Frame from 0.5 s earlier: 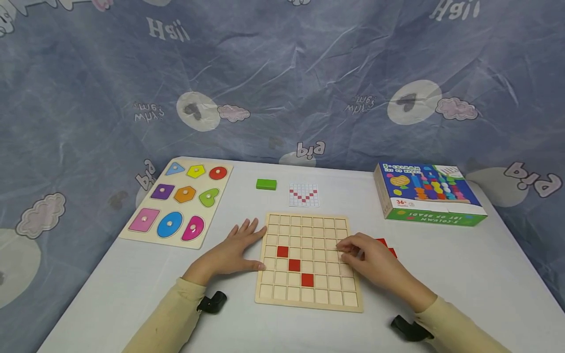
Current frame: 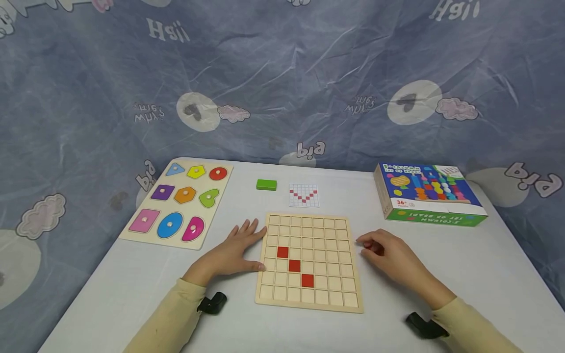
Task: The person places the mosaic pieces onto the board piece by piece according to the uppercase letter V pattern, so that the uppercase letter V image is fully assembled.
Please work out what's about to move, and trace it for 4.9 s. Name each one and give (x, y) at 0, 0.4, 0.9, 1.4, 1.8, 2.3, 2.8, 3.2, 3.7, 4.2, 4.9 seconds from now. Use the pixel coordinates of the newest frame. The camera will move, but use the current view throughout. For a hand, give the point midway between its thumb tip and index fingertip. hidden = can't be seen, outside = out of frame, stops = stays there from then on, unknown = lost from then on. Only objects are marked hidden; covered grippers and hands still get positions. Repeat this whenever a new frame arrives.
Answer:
red square mosaic tile: hidden (369, 245) (366, 246) (366, 245) (366, 246) (365, 247) (364, 247) (361, 245) (353, 243) (337, 242) (316, 243)
right hand: (367, 247) (373, 246) (369, 246) (369, 248) (368, 248) (369, 248) (370, 246) (369, 242) (360, 240) (344, 240) (322, 240)

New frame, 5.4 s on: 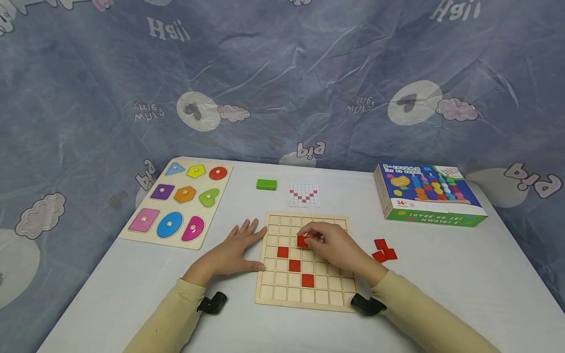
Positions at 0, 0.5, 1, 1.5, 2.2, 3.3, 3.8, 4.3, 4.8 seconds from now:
red square mosaic tile: (303, 241) (291, 240) (280, 237) (275, 239) stops
right hand: (308, 239) (296, 237) (286, 235) (279, 236) (277, 238) (277, 240) (277, 240) (279, 239) (285, 239)

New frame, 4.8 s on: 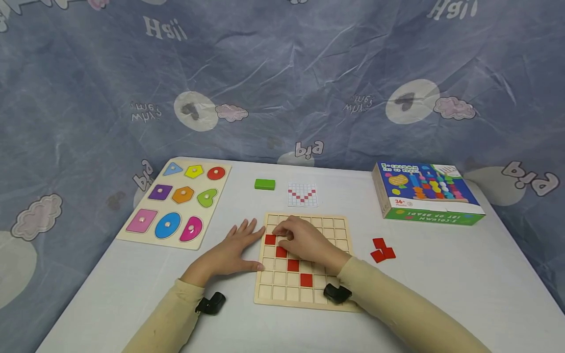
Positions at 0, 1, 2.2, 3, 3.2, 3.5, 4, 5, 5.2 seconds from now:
right hand: (283, 239) (302, 243) (338, 253) (365, 253) (371, 254) (378, 256) (381, 256) (375, 258) (375, 258)

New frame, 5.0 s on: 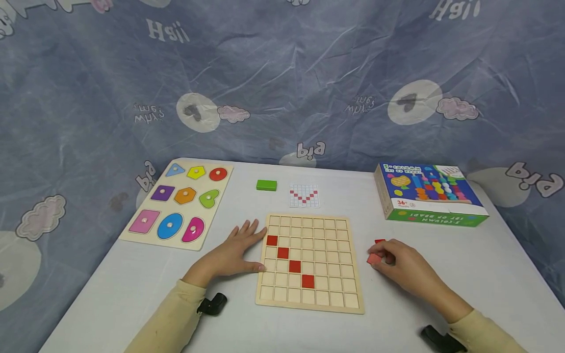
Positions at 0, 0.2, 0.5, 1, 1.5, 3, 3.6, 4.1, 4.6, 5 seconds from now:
red square mosaic tile: (373, 259) (373, 259) (373, 259) (371, 259) (367, 257) (337, 262) (325, 267) (321, 268) stops
right hand: (377, 259) (377, 260) (377, 261) (376, 259) (372, 257) (344, 263) (333, 267) (328, 270) stops

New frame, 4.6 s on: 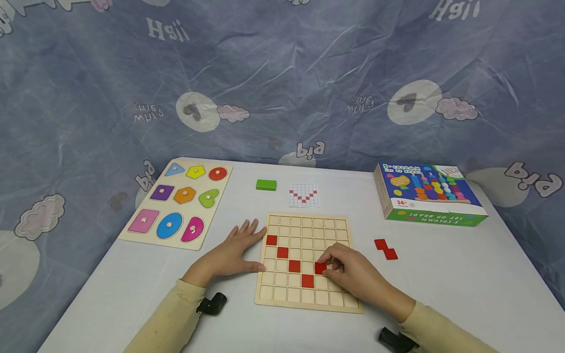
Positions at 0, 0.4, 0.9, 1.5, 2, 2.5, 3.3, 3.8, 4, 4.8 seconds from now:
right hand: (327, 270) (325, 269) (325, 270) (326, 269) (329, 268) (340, 266) (370, 259) (386, 254) (391, 254) (391, 257)

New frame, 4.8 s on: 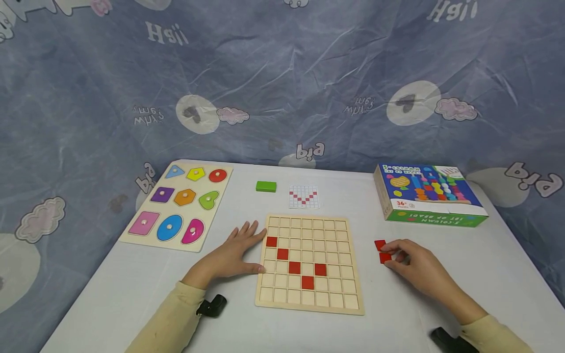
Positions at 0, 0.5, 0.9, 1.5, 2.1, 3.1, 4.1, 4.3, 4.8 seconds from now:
red square mosaic tile: (386, 257) (382, 258) (382, 257) (380, 258) (375, 258) (358, 255) (337, 257) stops
right hand: (391, 258) (387, 260) (387, 260) (384, 260) (381, 256) (366, 254) (345, 258) (343, 258) (340, 259)

